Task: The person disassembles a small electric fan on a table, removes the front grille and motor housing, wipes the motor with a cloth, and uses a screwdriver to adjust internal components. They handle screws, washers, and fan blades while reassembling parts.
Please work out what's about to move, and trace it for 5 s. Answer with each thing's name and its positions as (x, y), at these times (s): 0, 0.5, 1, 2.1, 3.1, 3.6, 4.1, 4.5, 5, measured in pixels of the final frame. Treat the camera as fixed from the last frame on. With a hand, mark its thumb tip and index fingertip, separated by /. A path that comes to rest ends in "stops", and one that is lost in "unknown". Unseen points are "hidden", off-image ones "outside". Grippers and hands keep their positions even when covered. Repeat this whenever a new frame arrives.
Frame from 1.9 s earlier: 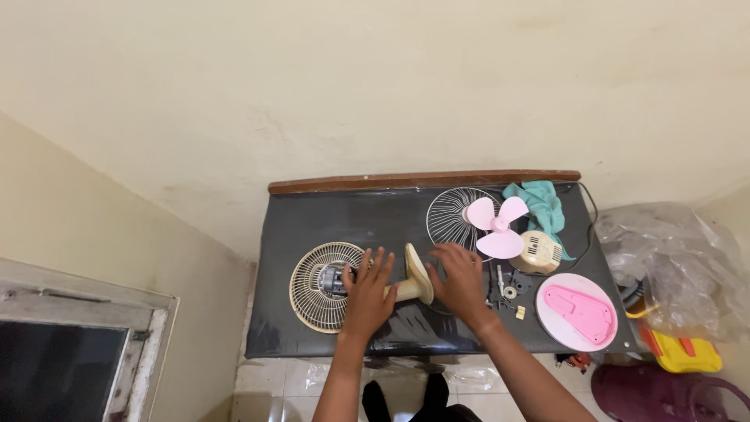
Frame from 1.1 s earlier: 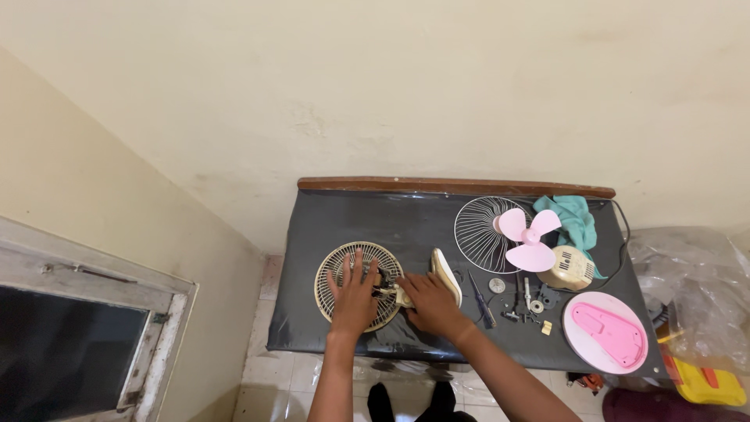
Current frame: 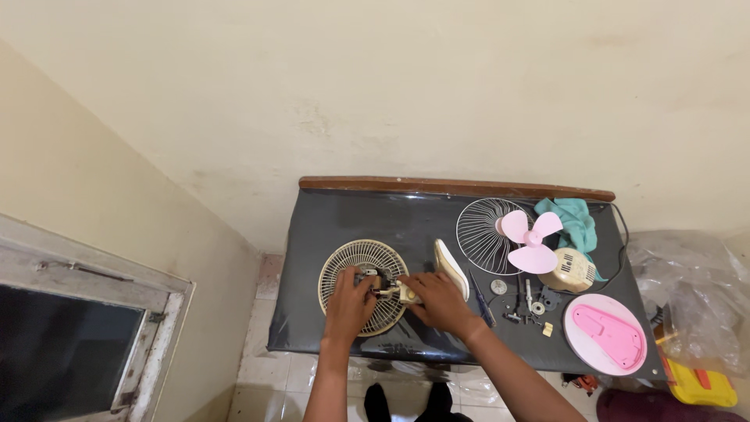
cream fan base stand: (444, 272) (450, 279) (445, 273) (417, 289) (427, 295) stops
blue-handled screwdriver: (484, 305) (484, 305) (484, 305) (484, 305) (482, 295) (481, 296) (480, 274) (463, 267) (454, 269)
left hand: (371, 295)/(373, 278) (370, 298)/(373, 279) (367, 297)/(370, 281) (374, 297)/(378, 285) (430, 296)/(413, 274) (432, 297)/(416, 276) (434, 301)/(418, 275) stops
right hand: (408, 306)/(399, 277) (411, 306)/(403, 276) (420, 302)/(412, 271) (408, 305)/(415, 276) (480, 299)/(488, 290) (478, 304)/(484, 301) (476, 280)/(475, 271) (464, 268)/(462, 262) (457, 268)/(458, 263)

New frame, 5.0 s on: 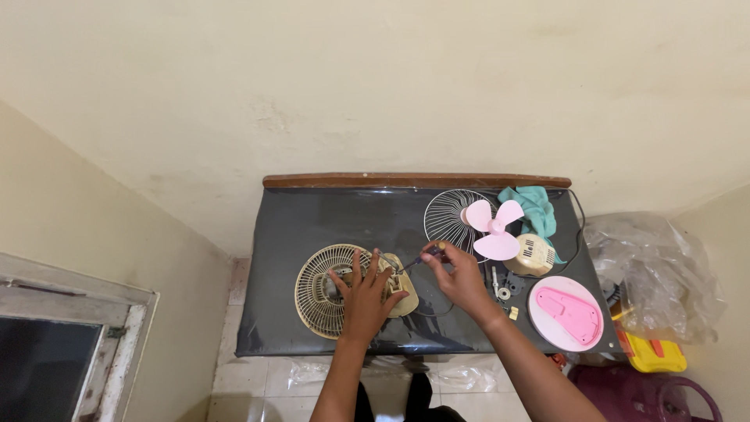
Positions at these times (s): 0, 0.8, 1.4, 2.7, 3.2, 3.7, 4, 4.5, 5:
blue-handled screwdriver: (420, 259) (405, 250) (401, 250) (406, 251) stops
right hand: (424, 258)/(425, 252) (402, 254)/(408, 235) (397, 256)/(402, 237) (405, 252)/(409, 236) (406, 251)/(407, 234) (404, 251)/(409, 241) (406, 252)/(409, 242) (408, 252)/(411, 239) (412, 247)/(413, 230)

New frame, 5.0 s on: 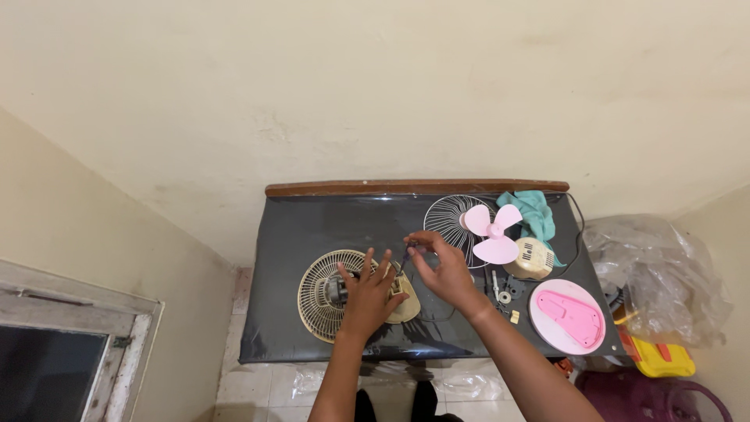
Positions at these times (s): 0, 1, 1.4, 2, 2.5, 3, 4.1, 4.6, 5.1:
blue-handled screwdriver: (405, 257) (405, 256) (417, 251) (431, 265) (434, 281) (432, 280) hidden hidden hidden
right hand: (410, 251)/(411, 234) (407, 251)/(408, 234) (422, 255)/(425, 240) (440, 278)/(444, 275) (443, 293)/(447, 292) (435, 286)/(439, 280) (397, 275)/(399, 269) (399, 272)/(402, 269) (403, 270)/(402, 264)

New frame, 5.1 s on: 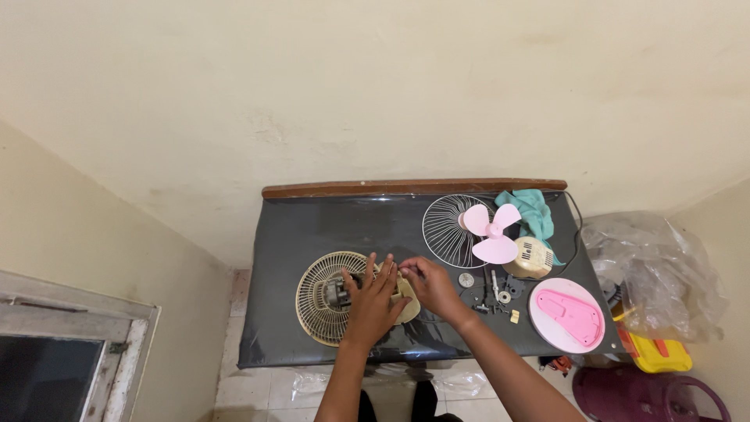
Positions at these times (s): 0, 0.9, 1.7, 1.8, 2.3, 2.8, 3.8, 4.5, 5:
cream fan base stand: (404, 299) (404, 292) (404, 292) (404, 292) (404, 292) (404, 292) (393, 293) (397, 287) (411, 278)
left hand: (410, 300)/(395, 265) (444, 307)/(439, 275) (466, 329)/(467, 298) (465, 332)/(468, 300) (459, 330)/(462, 298) (461, 323)/(465, 294) (362, 303)/(346, 269) (347, 301)/(333, 273) (355, 293)/(340, 265)
right hand: (403, 273)/(402, 267) (450, 288)/(453, 283) (479, 306)/(483, 303) (477, 306)/(481, 303) (473, 301)/(474, 298) (465, 298)/(467, 293) (385, 317)/(401, 279) (395, 297)/(404, 273) (413, 281)/(418, 259)

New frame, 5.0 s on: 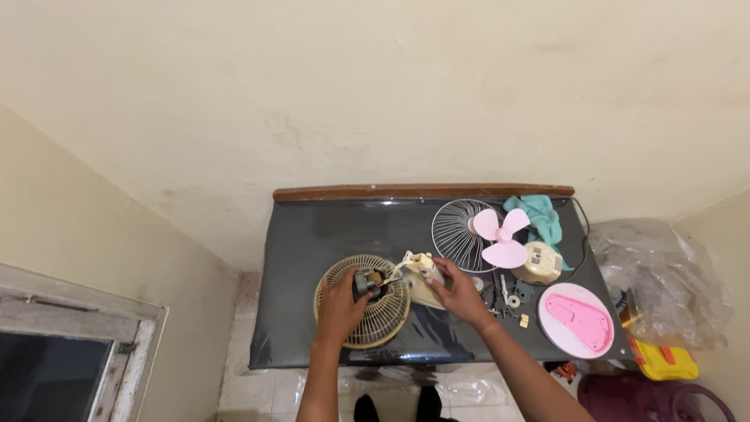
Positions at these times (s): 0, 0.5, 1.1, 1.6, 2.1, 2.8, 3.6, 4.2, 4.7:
cream rear fan grille with motor: (364, 295) (366, 296) (347, 260) (344, 251) (344, 255) (343, 257) (352, 290) (358, 292) (372, 299)
cream fan base stand: (424, 279) (450, 296) (436, 303) (430, 257) (441, 237) (424, 254) (419, 292) (419, 297) (430, 299)
left hand: (369, 293)/(355, 266) (375, 285)/(358, 254) (358, 287)/(356, 254) (350, 288)/(359, 261) (352, 293)/(360, 270) (352, 300)/(356, 278) (360, 310)/(362, 284) (364, 307)/(363, 281) (374, 306)/(362, 280)
right hand: (426, 282)/(431, 261) (448, 274)/(441, 263) (442, 291)/(432, 272) (437, 283)/(437, 256) (438, 275)/(446, 256) (431, 279)/(434, 252) (424, 301)/(421, 274) (424, 309)/(423, 282) (426, 312)/(426, 278)

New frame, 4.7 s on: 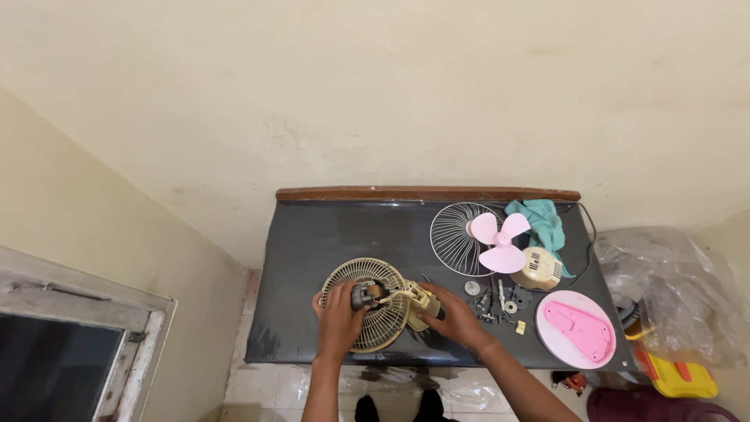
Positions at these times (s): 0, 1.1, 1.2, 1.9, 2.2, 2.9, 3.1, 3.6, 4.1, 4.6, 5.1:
teal cloth: (541, 223) (541, 223) (541, 223) (549, 221) (553, 221) (555, 206) (530, 215) (444, 251) (387, 277) (385, 290) (382, 332)
pink three-blade fan propeller: (500, 240) (500, 240) (500, 240) (510, 243) (512, 243) (521, 262) stops
left hand: (367, 308)/(355, 283) (466, 278)/(466, 246) (479, 276)/(481, 243) (511, 272)/(516, 243) (509, 271)/(515, 242) (497, 277)/(504, 247) (482, 277)/(488, 246) (421, 288)/(413, 249) (377, 322)/(360, 274) (358, 313)/(361, 275) (353, 317)/(358, 272)
right hand: (418, 317)/(420, 282) (506, 261)/(508, 243) (515, 259)/(517, 243) (551, 243)/(547, 241) (566, 239)/(561, 232) (579, 232)/(574, 219) (552, 237)/(548, 226) (457, 268)/(458, 258) (395, 302)/(389, 280) (395, 322)/(375, 313) (396, 352)/(382, 348)

